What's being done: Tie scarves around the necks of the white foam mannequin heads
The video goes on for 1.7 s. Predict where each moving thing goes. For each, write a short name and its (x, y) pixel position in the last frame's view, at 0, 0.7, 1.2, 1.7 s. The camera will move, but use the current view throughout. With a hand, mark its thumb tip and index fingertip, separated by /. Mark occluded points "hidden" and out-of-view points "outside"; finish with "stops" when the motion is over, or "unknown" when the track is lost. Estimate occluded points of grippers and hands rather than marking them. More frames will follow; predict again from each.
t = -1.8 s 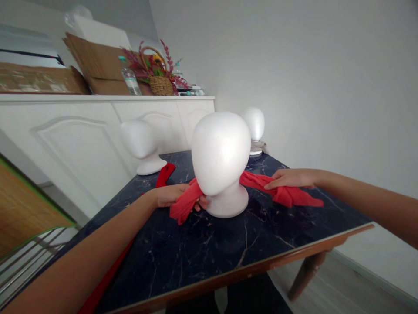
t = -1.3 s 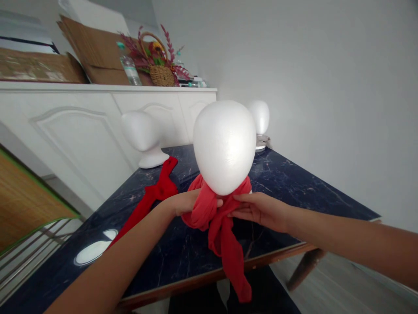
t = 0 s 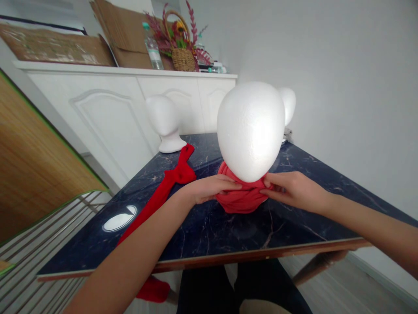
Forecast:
coral pink scarf: (243, 195) (244, 186) stops
left hand: (246, 188)/(246, 191) (234, 192)/(233, 194) (233, 203)/(235, 211) (244, 215)/(246, 223)
right hand: (266, 193)/(273, 193) (271, 177)/(270, 177) (268, 175)/(268, 171) (268, 167)/(267, 164)

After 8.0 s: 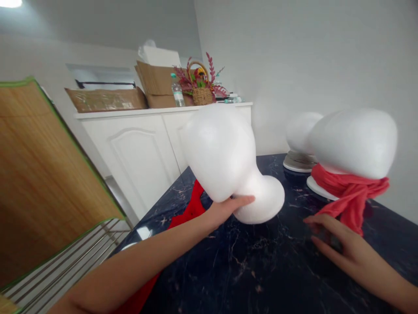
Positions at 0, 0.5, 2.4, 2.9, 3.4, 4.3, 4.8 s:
bright red scarf: (188, 214) (188, 214) (181, 218) (202, 218) (297, 216) (345, 88) (320, 195)
white foam mannequin head: (229, 163) (269, 190) (280, 192) stops
left hand: (253, 196)/(241, 176) (283, 257)/(262, 203) (175, 116)/(183, 123) unknown
right hand: (314, 239)/(307, 222) (313, 260)/(298, 218) (304, 250)/(293, 217) unknown

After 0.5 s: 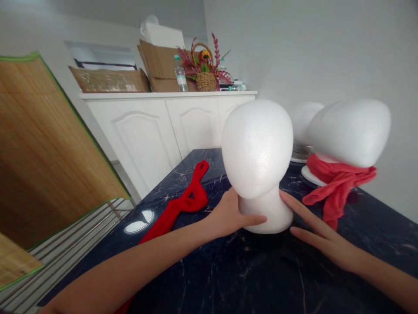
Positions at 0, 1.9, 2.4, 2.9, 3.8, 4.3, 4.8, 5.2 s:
bright red scarf: (176, 207) (182, 192) (195, 194) hidden (375, 53) (318, 177) (328, 237) (258, 232)
white foam mannequin head: (259, 162) (268, 163) stops
left hand: (268, 223)/(255, 182) (179, 99)/(187, 106) unknown
right hand: (294, 229)/(286, 197) (288, 223)/(282, 198) unknown

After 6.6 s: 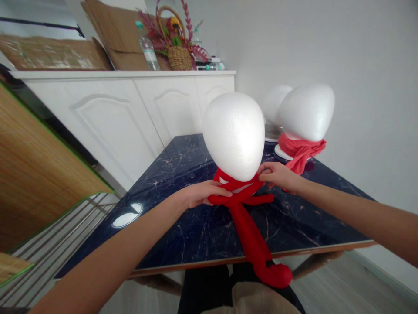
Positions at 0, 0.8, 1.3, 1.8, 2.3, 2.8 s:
bright red scarf: (236, 194) (226, 197) (224, 199) (218, 201) (223, 201) (220, 209)
left hand: (233, 195)/(235, 192) (210, 191)/(213, 198) (191, 217)/(199, 209) (190, 220)/(189, 224) (207, 194)/(212, 184) (216, 191)/(218, 191)
right hand: (258, 181)/(257, 177) (258, 184)/(250, 185) (253, 184)/(254, 186) (249, 180)/(250, 182) (246, 196)/(247, 188) (232, 225)/(233, 220)

